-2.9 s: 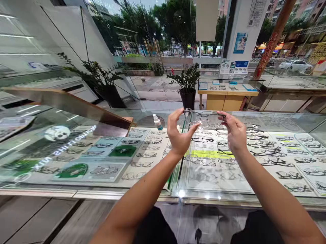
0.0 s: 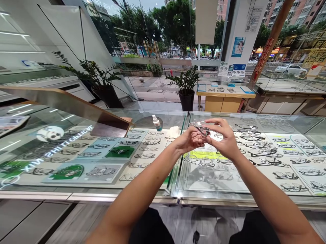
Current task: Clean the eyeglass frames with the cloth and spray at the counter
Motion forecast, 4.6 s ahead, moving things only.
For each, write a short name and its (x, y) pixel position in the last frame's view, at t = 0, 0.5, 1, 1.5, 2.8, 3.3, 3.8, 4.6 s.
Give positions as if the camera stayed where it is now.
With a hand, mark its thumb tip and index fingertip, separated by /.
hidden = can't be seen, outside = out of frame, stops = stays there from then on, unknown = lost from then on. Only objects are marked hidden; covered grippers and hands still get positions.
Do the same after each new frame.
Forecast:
thin-rimmed eyeglasses: (203, 131) (201, 132) (204, 150) hidden hidden hidden hidden hidden
black round-framed eyeglasses: hidden hidden hidden (198, 139) (203, 127) (204, 128) (203, 125) (202, 125)
left hand: (202, 128)/(205, 133) (183, 116)/(182, 119) (194, 127)/(195, 127) (199, 138)/(199, 137) (203, 128)/(200, 127) (204, 129)/(202, 130) (203, 125)/(200, 126) (203, 127)/(200, 126)
right hand: (203, 136)/(200, 127) (204, 137)/(204, 140) (201, 152)/(203, 153) (199, 151)/(201, 152) (204, 130)/(208, 134) (205, 131)/(208, 132) (209, 127)/(213, 128) (224, 117)/(225, 118)

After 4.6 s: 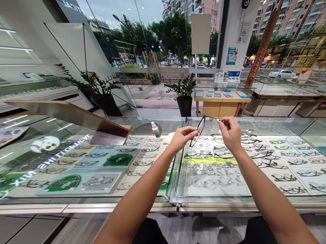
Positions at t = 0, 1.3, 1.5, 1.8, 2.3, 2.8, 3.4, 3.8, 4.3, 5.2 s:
black round-framed eyeglasses: (200, 129) (196, 126) (200, 130) (200, 131) (206, 129) (210, 128) (212, 127) (212, 127) (210, 131) (207, 134)
small spray bottle: (156, 130) (156, 130) (156, 130) (156, 130) (156, 130) (156, 130) (159, 123) (182, 127) (184, 131) (193, 141)
left hand: (200, 132)/(198, 131) (198, 130)/(194, 130) (201, 134)/(198, 133) (201, 135)/(199, 134) (186, 122)/(184, 125) (146, 121)/(145, 121) (166, 123)/(164, 124) (185, 124)/(184, 128) (181, 121)/(188, 135) (203, 142)/(190, 145)
right hand: (220, 121)/(221, 123) (203, 136)/(203, 124) (196, 141)/(196, 132) (197, 140)/(197, 133) (202, 134)/(202, 132) (207, 130)/(207, 131) (208, 129)/(209, 131) (209, 127)/(211, 130) (205, 132)/(210, 134) (203, 136)/(206, 137)

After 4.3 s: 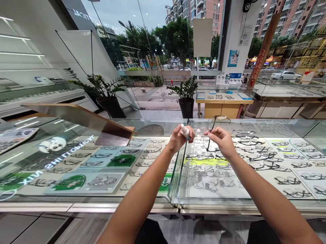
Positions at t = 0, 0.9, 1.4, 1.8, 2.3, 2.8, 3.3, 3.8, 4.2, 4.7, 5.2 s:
small spray bottle: (185, 133) (194, 143) (184, 130) (159, 127) (160, 129) stops
cream cleaning cloth: (172, 141) (172, 141) (172, 141) (172, 141) (172, 141) (172, 141) (172, 141) (175, 142) (175, 132) (198, 142) (201, 146)
left hand: (183, 123)/(189, 137) (204, 144)/(191, 147) (193, 128)/(187, 135) (163, 127)/(162, 126) (164, 130)/(163, 130) (165, 131)/(162, 131) (164, 121)/(160, 118) (174, 133)/(173, 135) (172, 117)/(173, 123) (190, 122)/(189, 128) (200, 135)/(199, 133)

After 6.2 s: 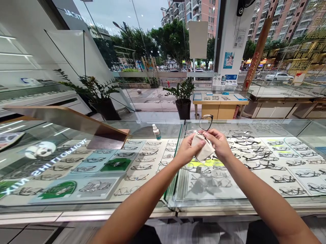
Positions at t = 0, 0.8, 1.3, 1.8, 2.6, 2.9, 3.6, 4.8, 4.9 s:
black round-framed eyeglasses: (206, 131) (202, 130) (204, 131) (204, 132) (204, 132) (205, 134) (206, 132) (205, 139) (205, 139)
cream cleaning cloth: (203, 146) (200, 144) (201, 146) (201, 147) (200, 145) (201, 145) (200, 145) (196, 143) (195, 141)
left hand: (206, 141)/(204, 134) (201, 137)/(198, 139) (204, 140)/(200, 142) (203, 140)/(199, 142) (202, 139)/(198, 141) (203, 141)/(196, 147) (206, 140)/(203, 140) (193, 129)/(195, 138) (192, 128)/(195, 136)
right hand: (204, 133)/(206, 136) (207, 136)/(209, 137) (204, 136)/(207, 136) (204, 136)/(206, 137) (203, 135)/(204, 137) (202, 135)/(206, 139) (202, 134)/(206, 138) (202, 142)/(205, 140) (202, 143)/(205, 141)

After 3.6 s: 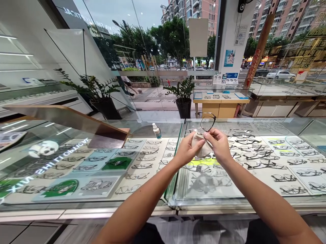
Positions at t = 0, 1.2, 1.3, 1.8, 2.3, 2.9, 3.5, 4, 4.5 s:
black round-framed eyeglasses: (206, 131) (206, 138) (205, 138) (202, 144) (201, 144) (200, 143) (199, 143) (195, 139) (196, 143)
cream cleaning cloth: (201, 144) (196, 142) (195, 140) (189, 135) (182, 126) (192, 128) (192, 133) (187, 130) (191, 133)
left hand: (206, 139)/(203, 139) (193, 128)/(196, 137) (192, 126)/(195, 135) (182, 119)/(186, 128) (169, 119)/(176, 117) (187, 122)/(192, 123) (197, 132)/(194, 131) (190, 127)/(190, 127) (195, 128)/(193, 127)
right hand: (202, 132)/(206, 137) (202, 141)/(206, 139) (202, 142)/(206, 140) (200, 146)/(205, 145) (198, 147)/(202, 146) (198, 144)/(201, 144) (196, 147)/(199, 146) (199, 138)/(197, 140) (197, 138)/(198, 137)

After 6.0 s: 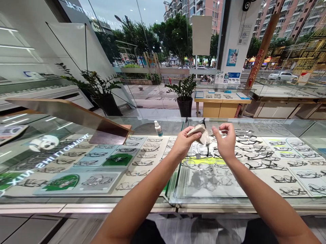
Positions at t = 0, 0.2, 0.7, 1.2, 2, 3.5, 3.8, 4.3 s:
cream cleaning cloth: (200, 134) (198, 130) (196, 129) (198, 127) (201, 130) (197, 137) (196, 137) (198, 133)
left hand: (203, 133)/(199, 131) (199, 129)/(196, 128) (197, 127)/(192, 128) (197, 128)/(194, 126) (198, 129)/(196, 128) (204, 135)/(196, 136) (202, 134)/(193, 138) (201, 138)/(199, 127)
right hand: (214, 126)/(219, 130) (208, 131)/(209, 137) (203, 135)/(201, 136) (200, 135)/(200, 136) (202, 137)/(202, 136) (198, 143)/(194, 143) (200, 145)/(197, 146) (202, 139)/(201, 140)

